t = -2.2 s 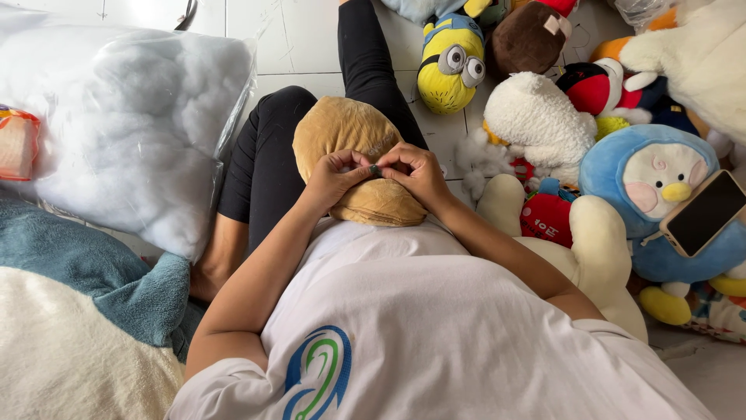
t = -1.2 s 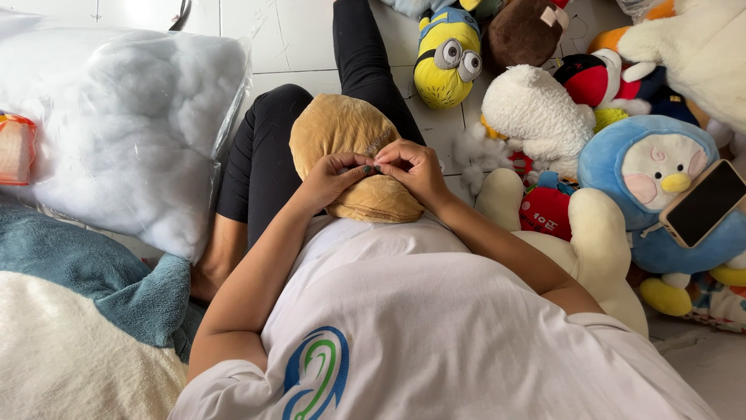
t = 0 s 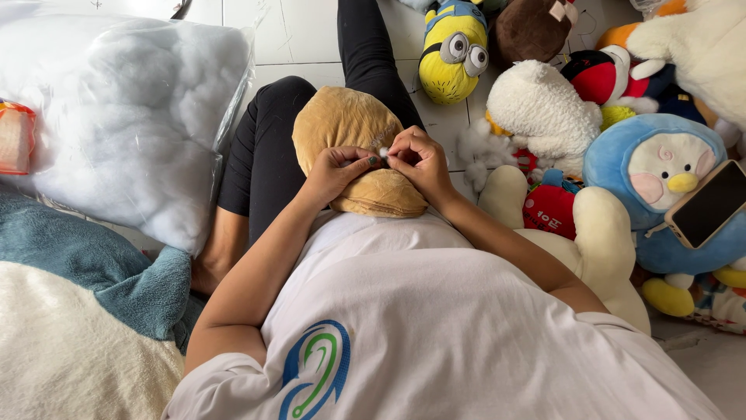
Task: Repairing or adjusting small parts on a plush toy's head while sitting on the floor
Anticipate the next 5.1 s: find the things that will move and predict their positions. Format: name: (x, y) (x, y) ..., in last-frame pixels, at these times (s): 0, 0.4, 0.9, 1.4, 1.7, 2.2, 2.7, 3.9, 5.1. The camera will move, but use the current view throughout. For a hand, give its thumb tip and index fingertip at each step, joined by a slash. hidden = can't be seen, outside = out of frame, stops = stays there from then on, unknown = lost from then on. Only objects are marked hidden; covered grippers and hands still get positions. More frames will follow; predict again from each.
right hand: (386, 156)/(389, 154) (380, 165)/(382, 161) (379, 164)/(379, 160) (379, 164)/(378, 161) (378, 164)/(371, 152) (385, 155)/(387, 154) (378, 162)/(378, 158) (385, 155)/(388, 156) (379, 162)/(379, 159)

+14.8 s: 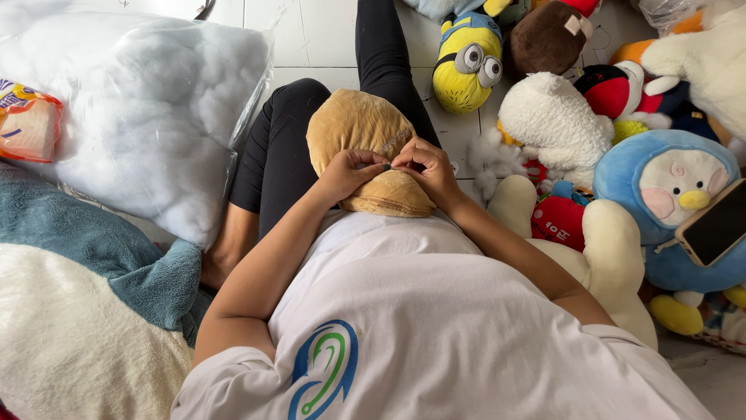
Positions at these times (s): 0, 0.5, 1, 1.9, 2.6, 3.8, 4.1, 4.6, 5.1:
tan plush toy: (365, 148) (366, 150) (365, 149) (366, 151) (365, 147) (366, 152) (378, 149) (403, 136) (454, 134)
clear plastic bag of white stuffing: (140, 118) (140, 118) (140, 118) (140, 118) (140, 118) (140, 118) (140, 118) (142, 103) (140, 85)
left hand: (388, 166)/(392, 164) (390, 168)/(391, 168) (388, 169)/(389, 164) (386, 169)/(386, 168) (390, 166)/(393, 166) (402, 207)/(397, 201) (259, 147)/(251, 124) (192, 157)/(188, 152) (176, 153)/(187, 149)
right hand: (390, 167)/(391, 165) (390, 169)/(388, 166) (394, 165)/(394, 162) (395, 166)/(393, 165) (392, 167)/(393, 162) (406, 148)/(407, 153) (429, 160)/(428, 163) (447, 127)/(449, 126) (466, 146)/(474, 143)

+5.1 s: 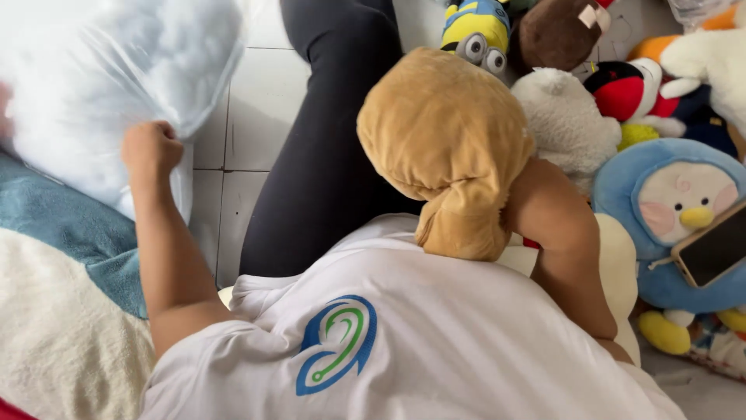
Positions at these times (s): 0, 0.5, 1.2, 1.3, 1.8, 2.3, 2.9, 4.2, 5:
tan plush toy: (448, 145) (391, 150) (342, 148) (340, 152) (349, 163) (350, 160) (340, 170) stops
clear plastic bag of white stuffing: (119, 84) (145, 105) (151, 160) stops
small tuft of white stuffing: hidden hidden (345, 190) (381, 175) (384, 181) (369, 177) (378, 183) (382, 180) (369, 181)
left hand: (162, 150)/(174, 146) (214, 185)/(215, 184) (340, 198)/(353, 200) (380, 183)/(394, 181) (381, 187)/(396, 186) (372, 180)/(376, 155) (360, 183)/(370, 177) (374, 180)/(374, 163) (369, 176)/(369, 171)
right hand: (459, 159)/(468, 156) (392, 152)/(411, 149) (369, 259)/(364, 196) (353, 267)/(368, 223) (366, 254)/(368, 217) (374, 191)/(374, 178) (387, 176)/(387, 176) (391, 175)/(407, 145) (372, 184)/(372, 172)

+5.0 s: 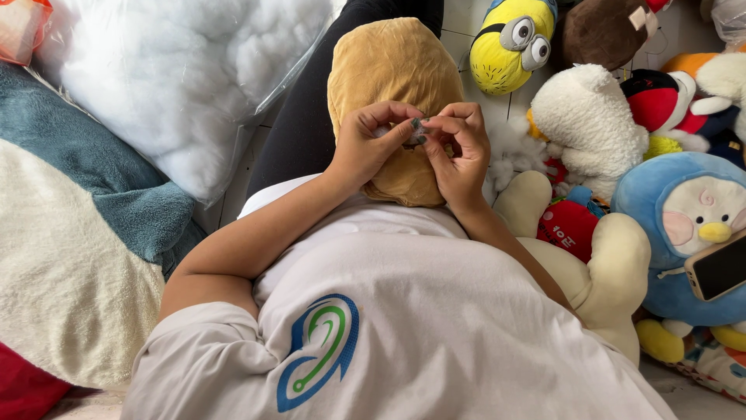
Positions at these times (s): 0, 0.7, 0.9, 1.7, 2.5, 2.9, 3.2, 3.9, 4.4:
small tuft of white stuffing: (420, 126) (440, 118) (432, 125) (423, 129) (434, 129) (449, 123) (425, 134) (428, 138) (435, 134)
left hand: (420, 122)/(420, 117) (427, 135)/(436, 127) (416, 134)/(435, 119) (415, 129)/(429, 125) (420, 137)/(433, 131) (419, 133)/(431, 125) (420, 129)/(434, 134) (428, 136)/(431, 140) (423, 129)/(429, 123)
right hand: (425, 129)/(426, 117) (450, 120)/(454, 121) (438, 126)/(437, 127) (429, 127)/(432, 125) (430, 127)/(436, 124) (444, 127)/(448, 127) (425, 132)/(437, 134) (419, 140)/(433, 142) (428, 132)/(443, 139)

